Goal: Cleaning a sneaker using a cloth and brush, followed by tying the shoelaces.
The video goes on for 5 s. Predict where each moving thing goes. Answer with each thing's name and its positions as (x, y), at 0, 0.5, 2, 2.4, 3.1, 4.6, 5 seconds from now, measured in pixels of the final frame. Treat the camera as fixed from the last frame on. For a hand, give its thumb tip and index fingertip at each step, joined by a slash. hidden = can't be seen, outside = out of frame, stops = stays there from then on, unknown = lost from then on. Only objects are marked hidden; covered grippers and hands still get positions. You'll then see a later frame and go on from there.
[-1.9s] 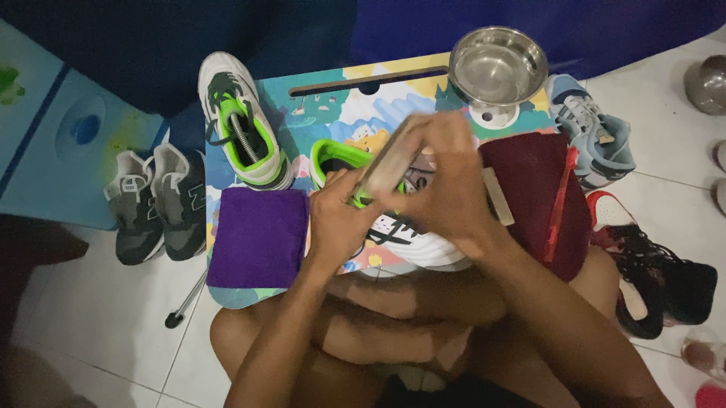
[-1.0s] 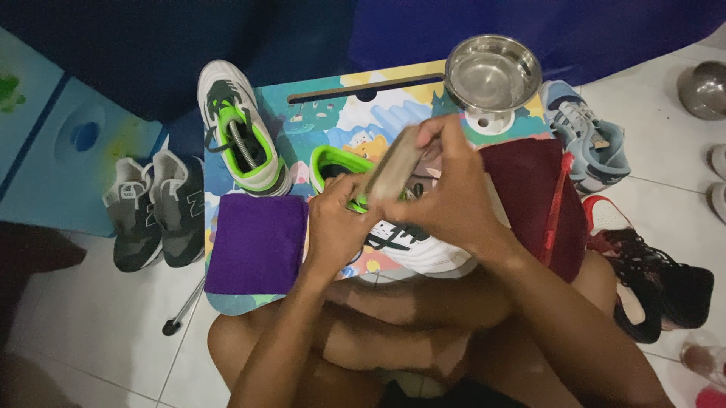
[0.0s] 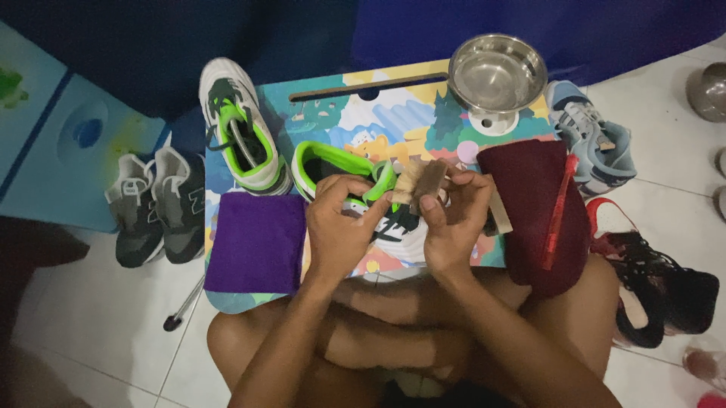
wooden brush with light bristles: (422, 184) (424, 180) (391, 189) (399, 159) (412, 134) (420, 170) (407, 169)
left hand: (391, 199)/(370, 201) (392, 204)/(381, 203) (391, 195)/(366, 189) (393, 205)/(366, 189) (386, 199)/(342, 129) (391, 199)/(373, 190) (373, 203)/(372, 175)
right hand: (424, 190)/(459, 178) (429, 188)/(459, 178) (386, 210)/(426, 153) (386, 205)/(432, 147) (379, 186)/(423, 137) (411, 180)/(454, 138) (383, 208)/(423, 158)

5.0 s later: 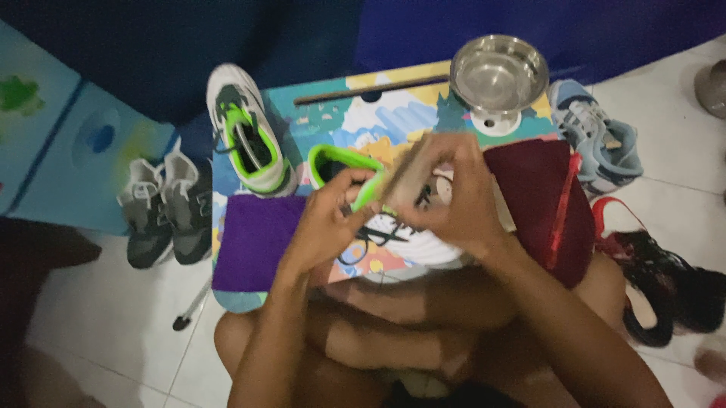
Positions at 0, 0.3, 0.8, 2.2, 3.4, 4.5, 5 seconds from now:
white and neon green sneaker: (389, 213) (390, 219) (388, 214) (411, 229) (383, 200) (387, 200) (392, 211)
wooden brush with light bristles: (408, 172) (411, 168) (501, 144) (521, 159) stops
purple cloth: (260, 243) (260, 243) (260, 243) (385, 198) (503, 142) (263, 229) (276, 255)
left hand: (376, 206)/(375, 179) (371, 213)/(375, 187) (336, 209)/(331, 197) (346, 176)/(377, 208) (272, 162)/(366, 172) (376, 177)/(374, 178) (385, 184)/(395, 196)
right hand: (385, 211)/(424, 162) (395, 188)/(433, 147) (478, 157)/(518, 141) (362, 226)/(401, 177) (494, 179)/(474, 166) (284, 287)/(276, 260) (410, 268)/(401, 259)

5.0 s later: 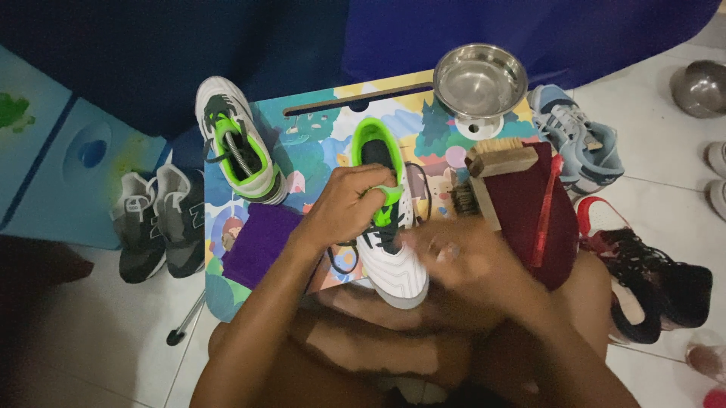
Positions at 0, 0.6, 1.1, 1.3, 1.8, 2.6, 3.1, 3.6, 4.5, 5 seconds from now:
white and neon green sneaker: (387, 213) (403, 210) (394, 211) (399, 212) (399, 210) (391, 188) stops
left hand: (379, 187)/(389, 198) (387, 229)/(393, 218) (389, 224)/(389, 225) (396, 220)/(389, 216) (389, 223)/(387, 214) (397, 222)/(394, 204) (403, 226)/(389, 194) (408, 227)/(392, 192) (403, 222)/(390, 189) (405, 222)/(384, 189)
right hand: (405, 269)/(396, 259) (416, 224)/(422, 217) (422, 223)/(422, 223) (416, 221)/(423, 216) (421, 226)/(428, 221) (410, 212)/(406, 212) (418, 217)/(407, 210) (411, 223)/(417, 221) (407, 214)/(420, 216) (472, 170)/(471, 198)

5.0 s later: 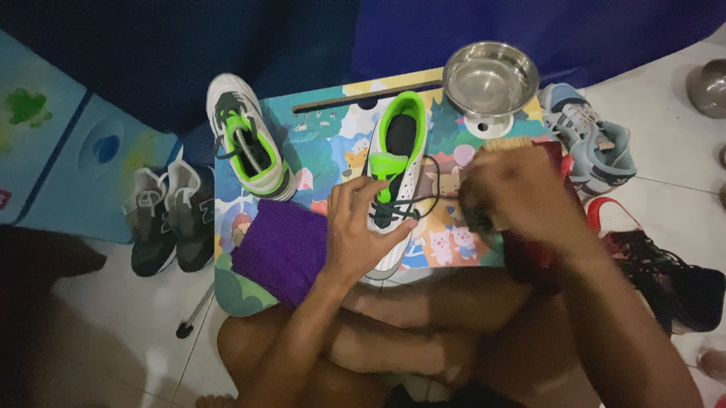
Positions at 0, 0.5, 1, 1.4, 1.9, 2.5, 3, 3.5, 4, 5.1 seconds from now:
white and neon green sneaker: (394, 181) (400, 185) (405, 183) (399, 178) (395, 172) (394, 174) (397, 172) (406, 176) stops
left hand: (408, 220)/(388, 186) (390, 212)/(388, 191) (389, 218)/(396, 188) (389, 208)/(393, 185) (380, 199)/(380, 188) (392, 202)/(380, 178) (396, 198)/(386, 170) (398, 202)/(392, 170) stops
right hand: (477, 168)/(475, 196) (395, 165)/(405, 151) (425, 161)/(419, 149) (413, 152)/(412, 133) (398, 157)/(397, 143) (400, 189)/(403, 189) (395, 200)/(411, 200) (409, 197)/(416, 211) (407, 203)/(412, 216) (412, 162)/(425, 161)

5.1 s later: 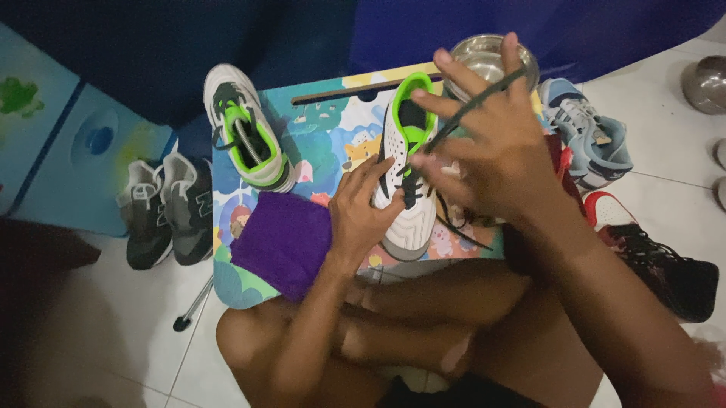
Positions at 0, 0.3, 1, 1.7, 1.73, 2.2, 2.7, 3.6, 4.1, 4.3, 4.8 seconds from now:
white and neon green sneaker: (408, 165) (408, 169) (409, 171) (409, 170) (410, 169) (411, 176) (411, 173) (414, 181) (416, 179) stops
left hand: (396, 195)/(390, 160) (397, 195)/(390, 163) (397, 193)/(387, 167) (398, 192)/(397, 190) (398, 193)/(397, 190) (389, 205)/(385, 199) (389, 207)/(374, 207) (399, 226)/(366, 212) (417, 221)/(394, 188) (447, 196)/(425, 169) (418, 225)/(411, 202)
right hand: (412, 154)/(425, 152) (414, 157)/(429, 151) (441, 188)/(429, 195) (429, 190)/(433, 192) (427, 191)/(432, 190) (425, 198)/(420, 191) (417, 206)/(428, 201) (426, 204)/(445, 210) (446, 176)/(449, 177) (448, 164)/(432, 136) (438, 160)/(434, 150)

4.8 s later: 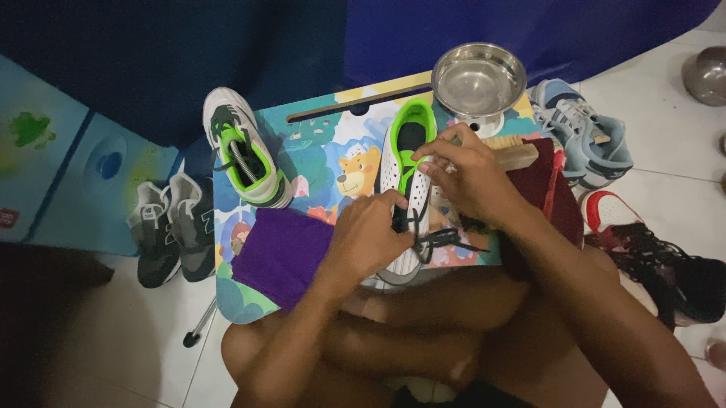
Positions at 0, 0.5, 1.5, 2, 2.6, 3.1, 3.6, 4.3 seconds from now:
white and neon green sneaker: (407, 187) (399, 187) (388, 191) (390, 182) (386, 189) (387, 184) (381, 180) (387, 184)
wooden brush with dark bristles: hidden (474, 206) (449, 183) (404, 191) (474, 165) (464, 180) (436, 226) (428, 229)
left hand: (408, 234)/(401, 211) (403, 215)/(393, 208) (390, 219)/(373, 203) (396, 220)/(376, 204) (381, 217)/(362, 201) (376, 215)/(356, 202) (362, 209)/(347, 196) (369, 211)/(352, 200)
right hand: (424, 168)/(420, 159) (480, 184)/(484, 178) (449, 196)/(446, 165) (390, 211)/(414, 182) (486, 159)/(484, 134) (504, 163)/(467, 163) (420, 230)/(424, 165) (419, 256)/(399, 200)

